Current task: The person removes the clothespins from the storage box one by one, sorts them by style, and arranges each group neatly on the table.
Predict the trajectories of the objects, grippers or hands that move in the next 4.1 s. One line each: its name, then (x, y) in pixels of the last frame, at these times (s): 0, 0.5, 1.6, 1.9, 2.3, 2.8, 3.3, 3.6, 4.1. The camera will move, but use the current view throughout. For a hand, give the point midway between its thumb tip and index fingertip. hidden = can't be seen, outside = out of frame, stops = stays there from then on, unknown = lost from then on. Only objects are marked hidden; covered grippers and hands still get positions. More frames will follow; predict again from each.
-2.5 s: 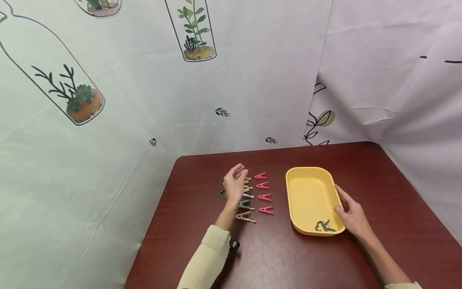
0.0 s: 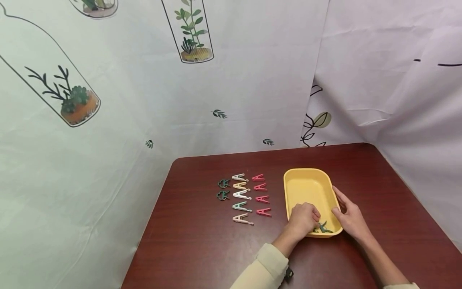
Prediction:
dark green clothespin: (322, 228) (324, 228) (325, 218) (326, 220) (327, 221) (325, 217) (322, 210) (319, 204) (293, 189)
left hand: (320, 225) (320, 222) (324, 215) (324, 217) (325, 220) (326, 215) (323, 206) (315, 200) (286, 188)

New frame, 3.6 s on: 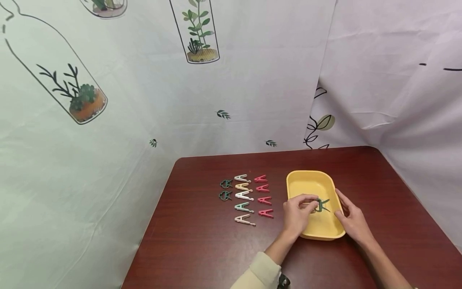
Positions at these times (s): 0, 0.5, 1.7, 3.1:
dark green clothespin: (321, 206) (295, 191) (229, 199) (226, 212)
left hand: (318, 202) (289, 189) (220, 198) (216, 211)

